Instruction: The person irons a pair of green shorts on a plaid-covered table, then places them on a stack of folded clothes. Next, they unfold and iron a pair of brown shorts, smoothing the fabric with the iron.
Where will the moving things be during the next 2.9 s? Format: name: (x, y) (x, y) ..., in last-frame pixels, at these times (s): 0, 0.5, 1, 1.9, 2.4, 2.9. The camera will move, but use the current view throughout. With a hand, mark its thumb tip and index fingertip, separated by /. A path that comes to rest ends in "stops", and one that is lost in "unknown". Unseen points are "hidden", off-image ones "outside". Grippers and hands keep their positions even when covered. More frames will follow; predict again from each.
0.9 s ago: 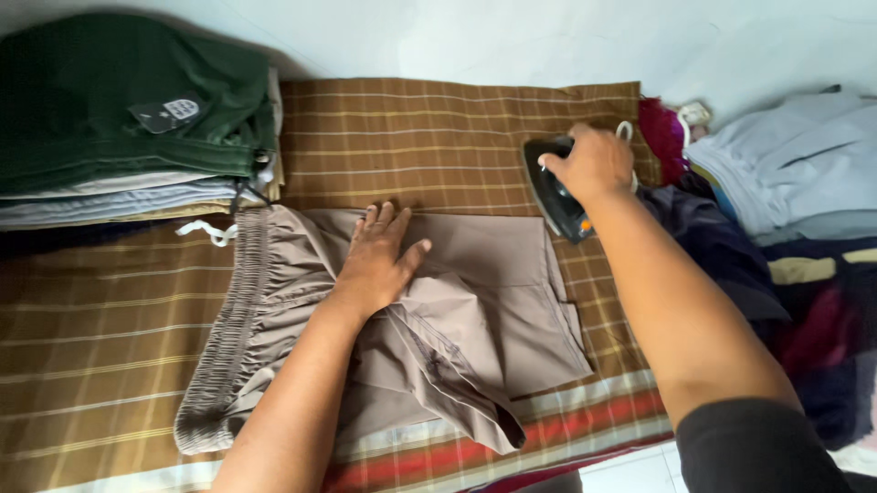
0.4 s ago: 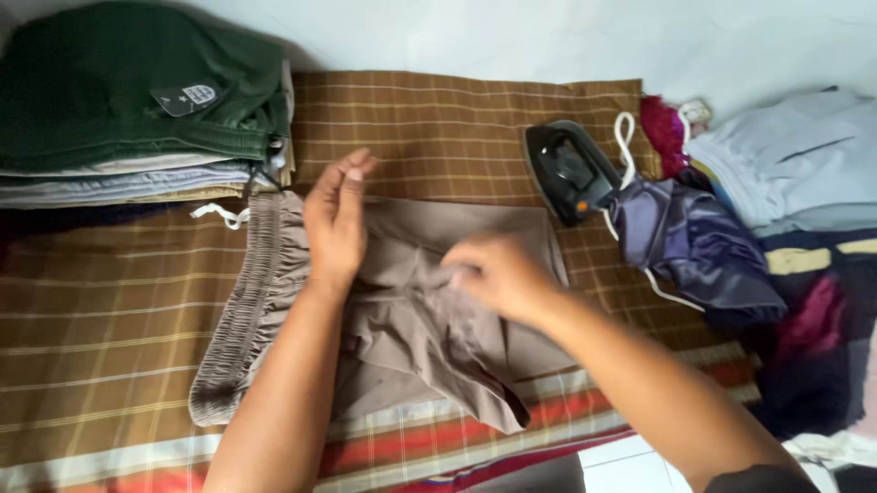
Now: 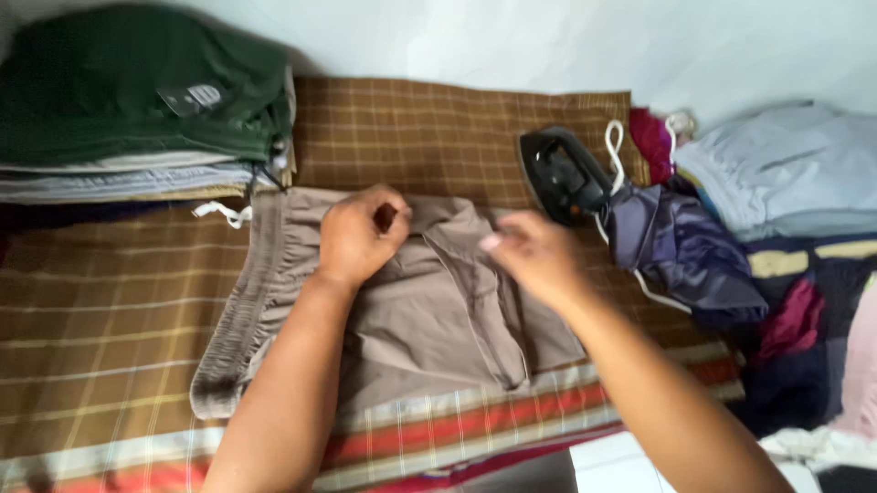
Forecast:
brown shorts: (391, 299) (388, 300) (393, 299) (418, 302) stops
left hand: (408, 217)/(404, 209) (451, 268)/(452, 224) (432, 308)/(434, 280) (468, 394)/(461, 376) (456, 347)/(425, 272) (402, 269)/(366, 220)
right hand: (487, 243)/(498, 223) (481, 256)/(476, 245) (524, 287)/(507, 272) (533, 342)/(538, 314) (488, 301)/(512, 253) (470, 264)/(486, 224)

